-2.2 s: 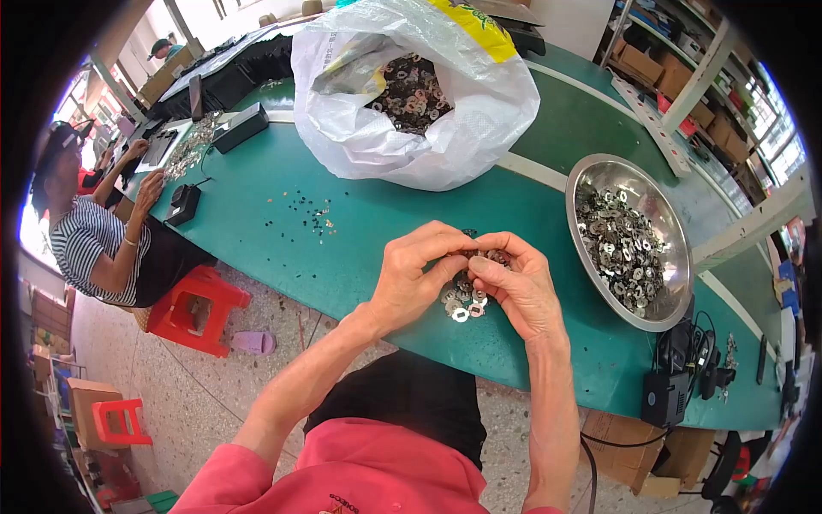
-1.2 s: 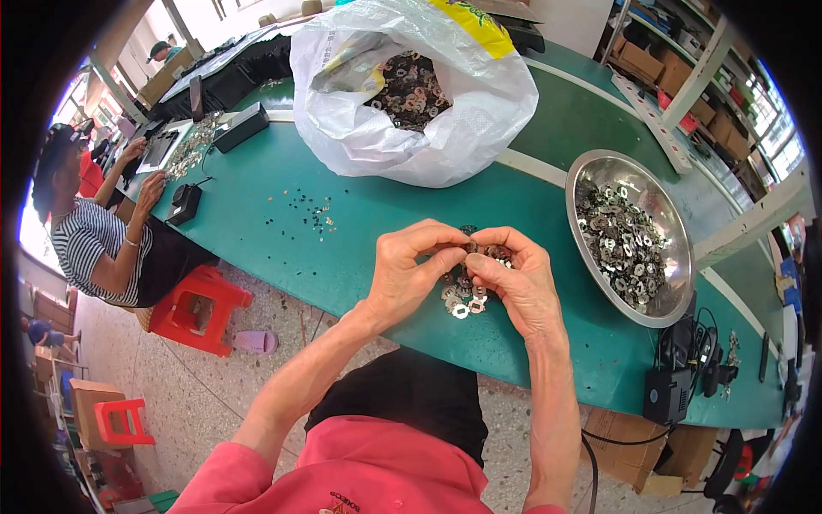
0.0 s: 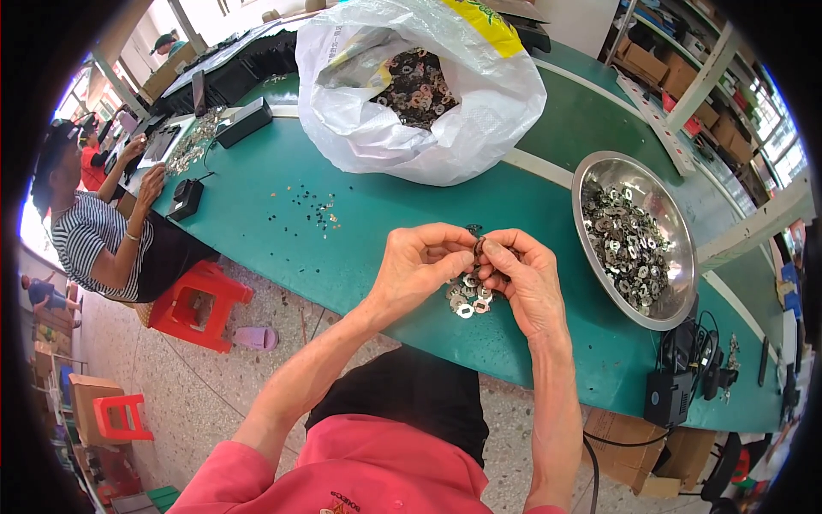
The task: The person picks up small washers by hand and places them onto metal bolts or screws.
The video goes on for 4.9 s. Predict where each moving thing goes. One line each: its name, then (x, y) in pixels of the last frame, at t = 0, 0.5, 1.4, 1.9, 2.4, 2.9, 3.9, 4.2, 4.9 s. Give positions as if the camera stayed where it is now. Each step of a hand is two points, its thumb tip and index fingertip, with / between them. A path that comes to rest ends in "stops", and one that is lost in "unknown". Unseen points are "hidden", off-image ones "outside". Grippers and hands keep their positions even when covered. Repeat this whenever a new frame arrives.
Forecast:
handful of metal washers: (502, 261) (502, 259) (502, 256) (499, 260) (497, 262) (494, 262) (494, 277) (493, 279) (501, 260)
left hand: (465, 254)/(472, 244) (465, 253)/(470, 241) (463, 253)/(468, 247) (456, 247)/(458, 241) (447, 240)/(449, 236) (459, 249)/(460, 246) (456, 249)/(461, 242) stops
right hand: (489, 242)/(484, 245) (489, 245)/(482, 244) (477, 253)/(476, 243) (476, 254)/(472, 244) (478, 257)/(476, 251) (479, 261)/(472, 248) (487, 245)/(473, 249) (484, 248)/(474, 251) (483, 252)/(480, 248)

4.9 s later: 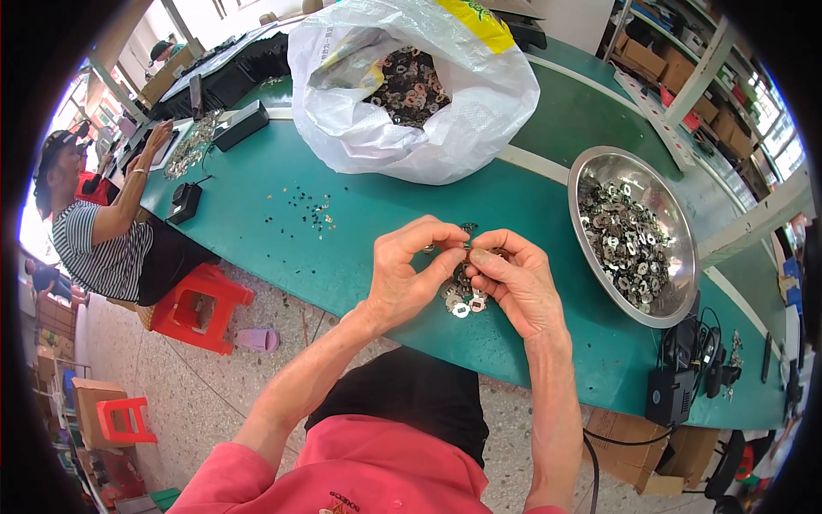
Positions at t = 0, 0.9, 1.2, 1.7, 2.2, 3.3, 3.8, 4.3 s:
handful of metal washers: (497, 258) (497, 278) (499, 279) (501, 276) (518, 256) (513, 268) (500, 278) (498, 277)
left hand: (456, 251)/(462, 239) (466, 265)/(472, 253) (466, 270)/(474, 257) (470, 267)/(478, 254) (468, 285)/(475, 276) (460, 258)/(462, 252) (455, 252)/(460, 246) (455, 251)/(458, 246)
right hand: (478, 250)/(475, 246) (482, 249)/(473, 248) (485, 249)/(475, 247) (486, 247)/(476, 244) (530, 227)/(515, 227) (510, 233)/(501, 237) (485, 249)/(481, 251) (484, 248)/(478, 244)

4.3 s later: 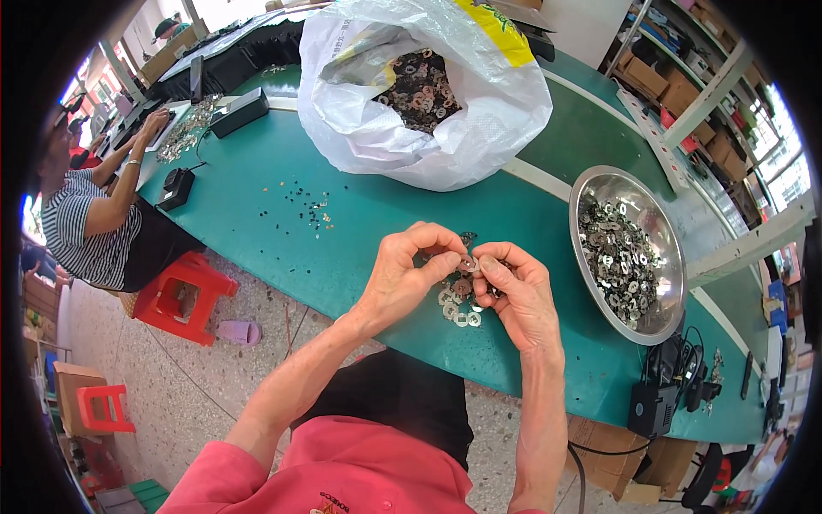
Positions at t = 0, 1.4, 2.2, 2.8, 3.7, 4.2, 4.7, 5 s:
handful of metal washers: (496, 288) (502, 274) (507, 274) (493, 280) (502, 279) (497, 279) (519, 272) (642, 239)
left hand: (454, 259)/(458, 255) (460, 263)/(464, 253) (445, 283)/(447, 280) (470, 256)/(477, 252) (428, 260)/(430, 256) (473, 248)/(484, 240) (449, 225)/(456, 210) (449, 231)/(458, 216)
right hand: (484, 259)/(478, 254) (487, 257)/(485, 253) (514, 244)/(500, 243) (504, 241)/(479, 250) (502, 244)/(486, 250) (501, 244)/(480, 248) (520, 237)/(507, 237) (658, 205)/(640, 195)

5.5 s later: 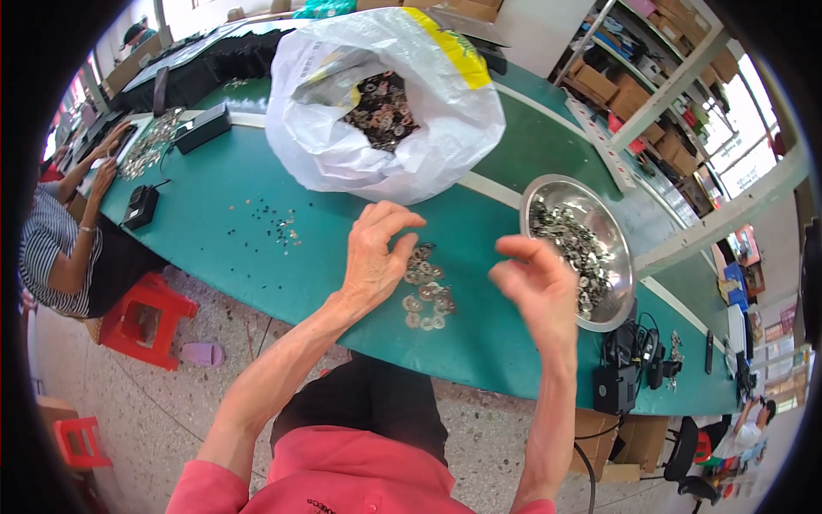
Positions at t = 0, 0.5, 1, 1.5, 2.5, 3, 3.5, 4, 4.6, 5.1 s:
small pile of metal washers: (426, 289) (416, 273) (415, 270) (417, 265) (426, 285) stops
handful of metal washers: hidden hidden hidden hidden hidden (440, 253) (446, 257) (442, 261) (448, 269) (460, 263)
left hand: (407, 239)/(415, 223) (402, 232)/(408, 218) (397, 230)/(405, 215) (398, 232)/(406, 220) (398, 232)/(407, 223) (426, 247)/(435, 242) (432, 251)/(438, 242) (429, 252)/(437, 242) (429, 254)/(438, 243) (437, 269)/(437, 258)
right hand: (496, 270)/(504, 245) (394, 304)/(416, 250) (425, 260)/(435, 232) (420, 282)/(419, 255) (422, 276)/(426, 269) (440, 256)/(443, 249) (450, 246)/(446, 240) (456, 242)/(444, 239) (457, 241)/(443, 237) (467, 236)/(456, 233)

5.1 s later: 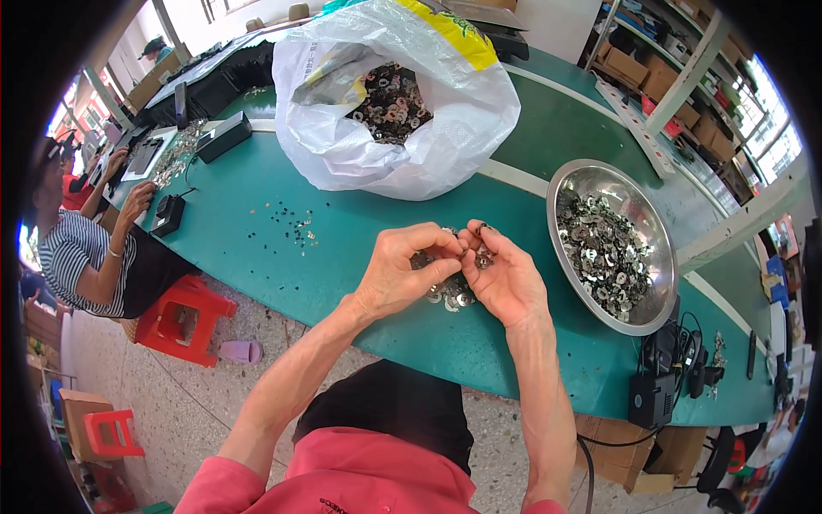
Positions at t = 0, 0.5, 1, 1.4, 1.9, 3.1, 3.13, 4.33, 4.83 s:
left hand: (456, 266)/(455, 254) (441, 247)/(446, 239) (438, 244)/(443, 231) (436, 272)/(440, 263) (432, 269)/(432, 262) (451, 234)/(461, 222) (451, 236)/(460, 225) (465, 237)/(473, 227) unknown
right hand: (489, 230)/(478, 227) (479, 230)/(456, 232) (501, 221)/(483, 225) (497, 223)/(482, 226) (494, 224)/(478, 229) (501, 221)/(481, 225) (501, 221)/(481, 225) (484, 229)/(474, 233) (481, 233)/(478, 232)

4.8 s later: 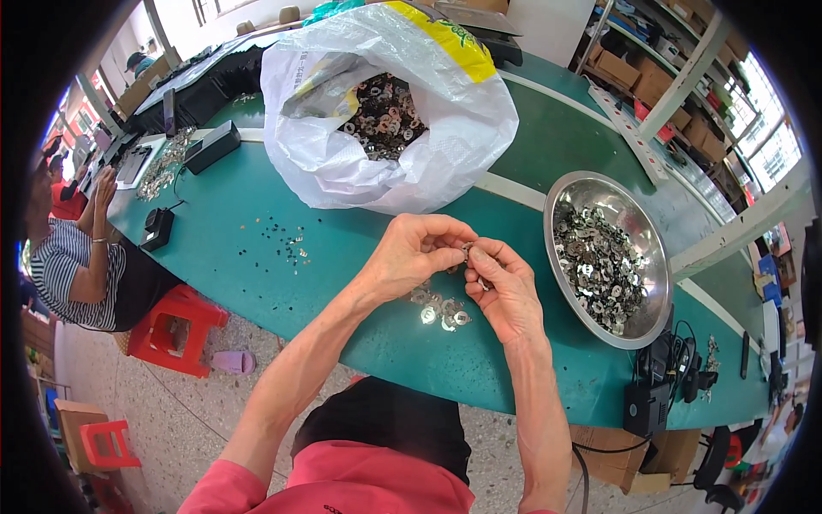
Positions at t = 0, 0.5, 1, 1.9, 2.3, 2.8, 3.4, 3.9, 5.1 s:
handful of metal washers: (484, 280) (483, 279) (477, 275) (489, 273) (479, 275) (497, 269) (491, 270) (489, 272) (487, 279)
right hand: (476, 249)/(473, 248) (476, 249)/(471, 249) (487, 243)/(469, 245) (497, 240)/(480, 244) (495, 239)/(474, 244) (505, 233)/(485, 239) (498, 235)/(478, 240) (493, 235)/(474, 243) (484, 247)/(475, 246)

